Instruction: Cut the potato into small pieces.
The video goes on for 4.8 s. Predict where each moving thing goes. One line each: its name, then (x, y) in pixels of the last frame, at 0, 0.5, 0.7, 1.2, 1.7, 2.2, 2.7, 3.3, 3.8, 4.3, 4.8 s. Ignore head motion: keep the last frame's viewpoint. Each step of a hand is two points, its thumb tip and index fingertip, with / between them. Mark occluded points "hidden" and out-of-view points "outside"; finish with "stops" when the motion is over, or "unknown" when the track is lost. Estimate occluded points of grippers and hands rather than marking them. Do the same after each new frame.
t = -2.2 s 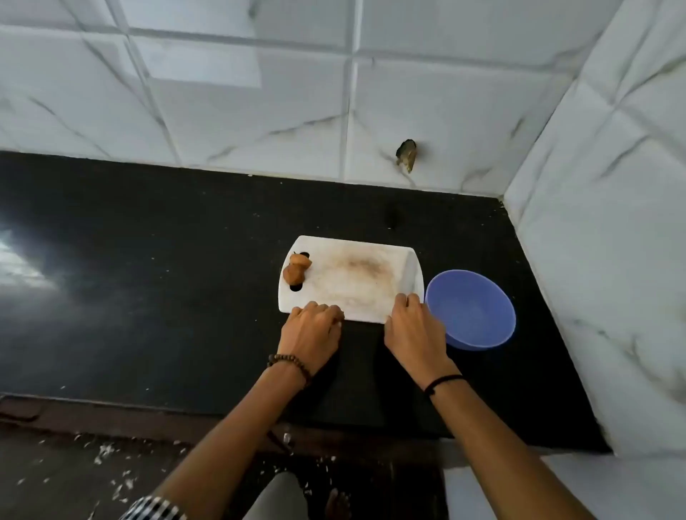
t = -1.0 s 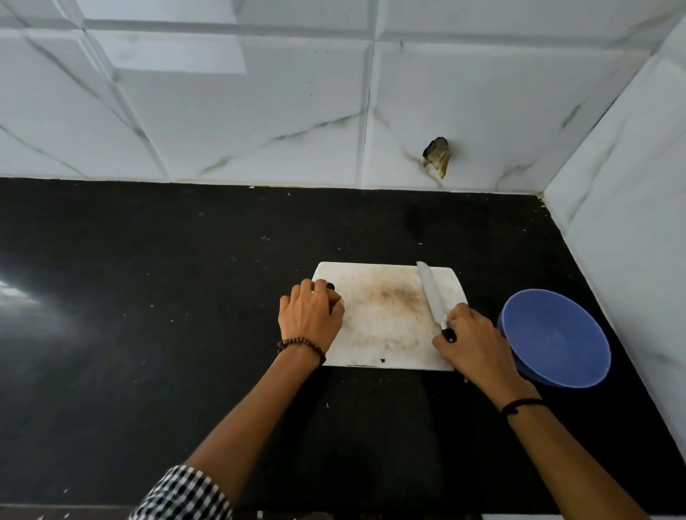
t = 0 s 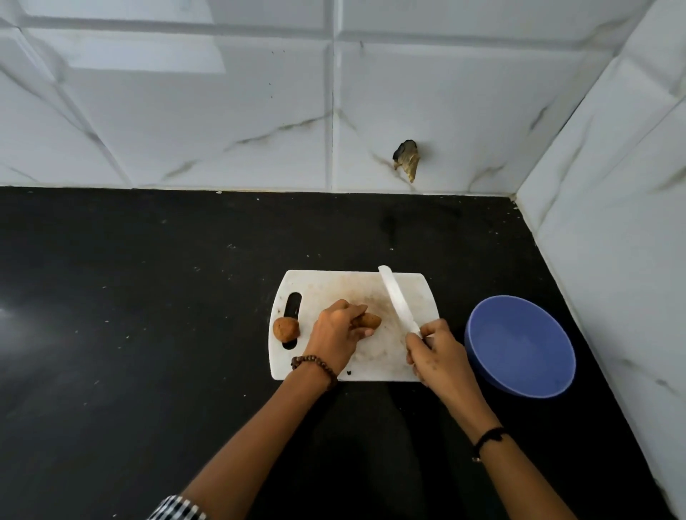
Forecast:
black-handled kitchen knife: (409, 322) (396, 322) (398, 324) (398, 324) (389, 324) (376, 305) (376, 318) (401, 370) (407, 381) (390, 326) (367, 277)
small oblong brown potato: (367, 319) (370, 317) (369, 316) (372, 314) (372, 313) (370, 309) (369, 311) (371, 314) (353, 319) (342, 334) (341, 334)
left hand: (364, 327)/(364, 304) (375, 322)/(367, 307) (363, 318)/(362, 301) (372, 319)/(375, 310) (370, 316)/(374, 310) (368, 312)/(371, 303) (361, 315)/(367, 309) (369, 318)/(361, 308) (365, 326)/(350, 317) (350, 339)/(340, 324) (348, 340)/(339, 320)
right hand: (406, 332)/(413, 334) (394, 331)/(390, 333) (398, 333)/(395, 331) (397, 335)/(399, 353) (383, 346)/(392, 345) (378, 331)/(386, 324) (380, 339)/(386, 340) (403, 393)/(411, 395) (402, 393)/(413, 410) (382, 353)/(396, 357) (364, 315)/(374, 301)

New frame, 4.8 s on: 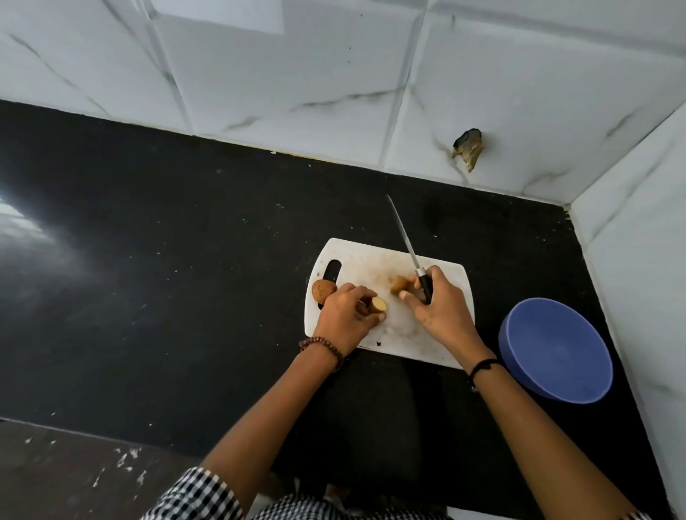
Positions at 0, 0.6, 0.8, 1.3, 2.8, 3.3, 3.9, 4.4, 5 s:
black-handled kitchen knife: (413, 255) (393, 240) (390, 242) (385, 220) (422, 303) (416, 312) (410, 307) (403, 301) (410, 323)
small oblong brown potato: (376, 306) (376, 302) (376, 300) (371, 298) (392, 299) (398, 301) stops
pointed potato half: (400, 285) (394, 277) (391, 281) (381, 255) (360, 252) stops
left hand: (383, 313)/(376, 293) (381, 310)/(375, 291) (381, 307)/(374, 289) (383, 298)/(372, 285) (382, 297)/(388, 285) (399, 306)/(400, 297) (397, 306)/(397, 298) (391, 304)/(395, 299) (384, 305)/(392, 299)
right hand: (401, 293)/(413, 281) (370, 283)/(392, 265) (372, 286)/(391, 268) (361, 253)/(382, 246) (415, 314)/(414, 334) (411, 324)/(412, 346) (407, 322)/(412, 338) (406, 320)/(412, 327) (409, 343)/(417, 357)

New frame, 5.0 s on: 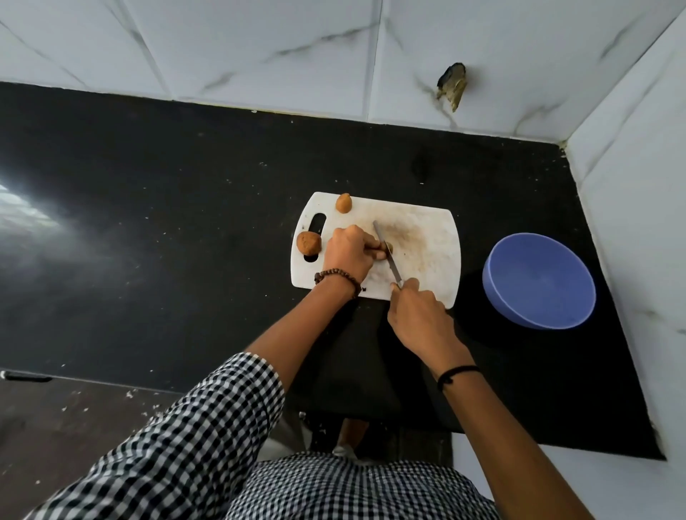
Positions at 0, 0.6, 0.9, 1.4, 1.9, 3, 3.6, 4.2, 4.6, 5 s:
black-handled kitchen knife: (392, 266) (417, 302) (423, 272) (388, 211) (372, 170) (401, 250) (396, 248) (399, 275) (411, 297) (424, 309)
small potato slice: hidden hidden hidden (385, 249) (366, 204) (357, 205) stops
left hand: (369, 252)/(377, 246) (377, 252)/(383, 239) (383, 254)/(376, 242) (372, 255)/(377, 242) (382, 252)/(368, 240) (387, 251)/(388, 248) (381, 248)/(384, 247) (375, 248)/(378, 247) (377, 251)/(380, 250) (383, 256)/(383, 246)
right hand: (392, 285)/(401, 298) (419, 314)/(424, 337) (411, 289)/(422, 308) (385, 260)/(393, 243) (362, 210)/(373, 196) (401, 264)/(404, 282) (393, 265)/(402, 278) (397, 291)/(405, 307) (413, 316)/(419, 332) (427, 322)/(431, 346)

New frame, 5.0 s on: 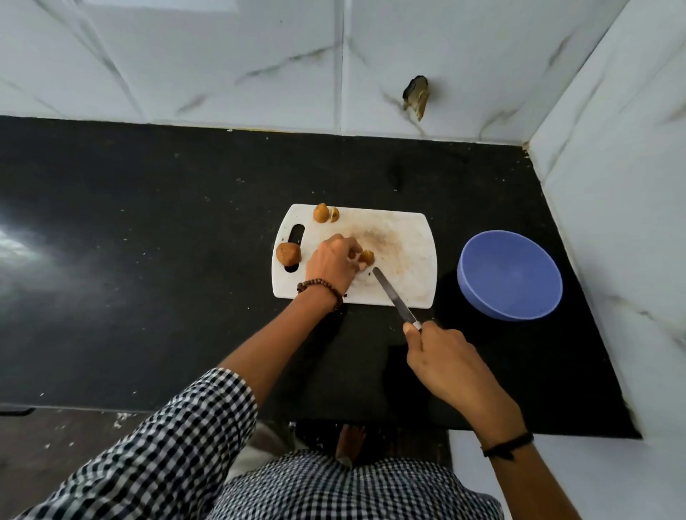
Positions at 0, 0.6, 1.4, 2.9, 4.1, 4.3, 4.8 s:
black-handled kitchen knife: (402, 309) (413, 288) (383, 276) (378, 278) (395, 312) (400, 300) (373, 282)
left hand: (361, 261)/(361, 251) (374, 259)/(369, 258) (367, 264)/(368, 257) (355, 266)/(360, 259) stops
right hand: (405, 322)/(412, 345) (413, 303)/(414, 332) (380, 289)/(383, 310) (374, 289)/(379, 311) (399, 333)/(407, 351) (399, 316)/(404, 339) (371, 295)/(381, 314)

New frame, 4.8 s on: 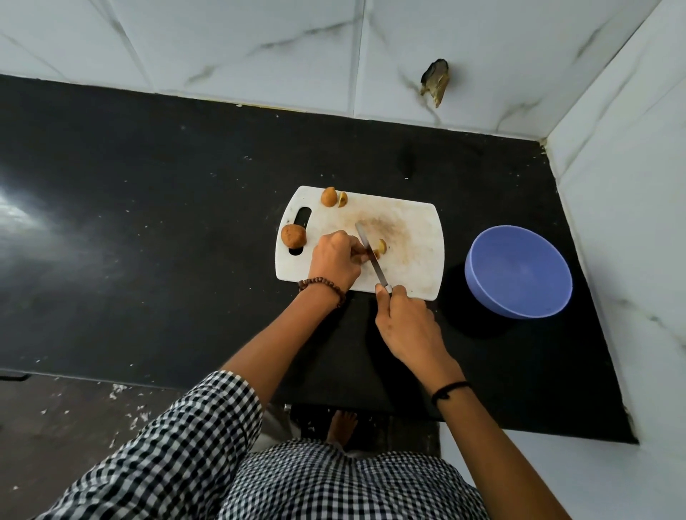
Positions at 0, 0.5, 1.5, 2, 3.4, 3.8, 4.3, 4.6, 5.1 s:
black-handled kitchen knife: (378, 270) (380, 280) (426, 285) (442, 261) (391, 260) (384, 249) (390, 279) (405, 297) (423, 286)
small oblong brown potato: (370, 253) (370, 254) (377, 251) (427, 251) stops
left hand: (359, 254)/(363, 250) (354, 254)/(363, 253) (382, 259)/(373, 254) (426, 246)/(424, 244) (371, 248)/(375, 241) (366, 249)/(375, 241) (370, 249)/(374, 242) (372, 249)/(374, 246) (392, 255)/(386, 238)
right hand: (375, 284)/(384, 304) (380, 300)/(391, 311) (423, 300)/(427, 333) (436, 276)/(435, 309) (388, 271)/(388, 297) (381, 260)/(386, 280) (390, 297)/(395, 315) (408, 313)/(409, 339) (418, 298)/(416, 328)

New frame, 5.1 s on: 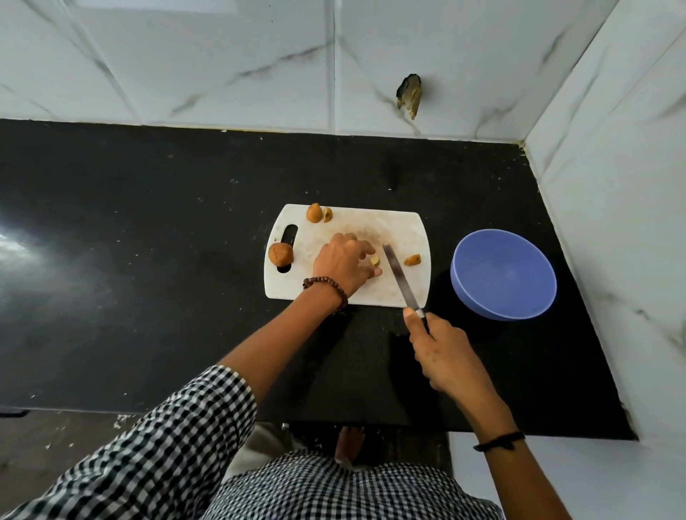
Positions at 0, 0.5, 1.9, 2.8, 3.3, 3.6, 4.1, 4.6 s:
black-handled kitchen knife: (408, 295) (389, 278) (407, 313) (395, 285) (405, 281) (390, 273) (363, 233) (368, 231)
pointed potato half: (314, 212) (314, 212) (314, 212) (314, 212) (314, 212) (314, 212) (315, 212) (344, 227)
small potato wedge: (374, 261) (373, 260) (377, 259) (397, 258) stops
left hand: (378, 266)/(372, 249) (374, 260)/(371, 250) (370, 259)/(370, 254) (365, 263)/(361, 264) (387, 259)/(390, 250) (354, 247)/(357, 237) (326, 216)/(320, 193) (341, 226)/(350, 209)
right hand: (405, 307)/(406, 337) (386, 290)/(391, 314) (410, 329)/(418, 357) (392, 297)/(394, 325) (399, 295)/(399, 321) (386, 286)/(387, 308) (359, 238)/(363, 256) (365, 243)/(363, 264)

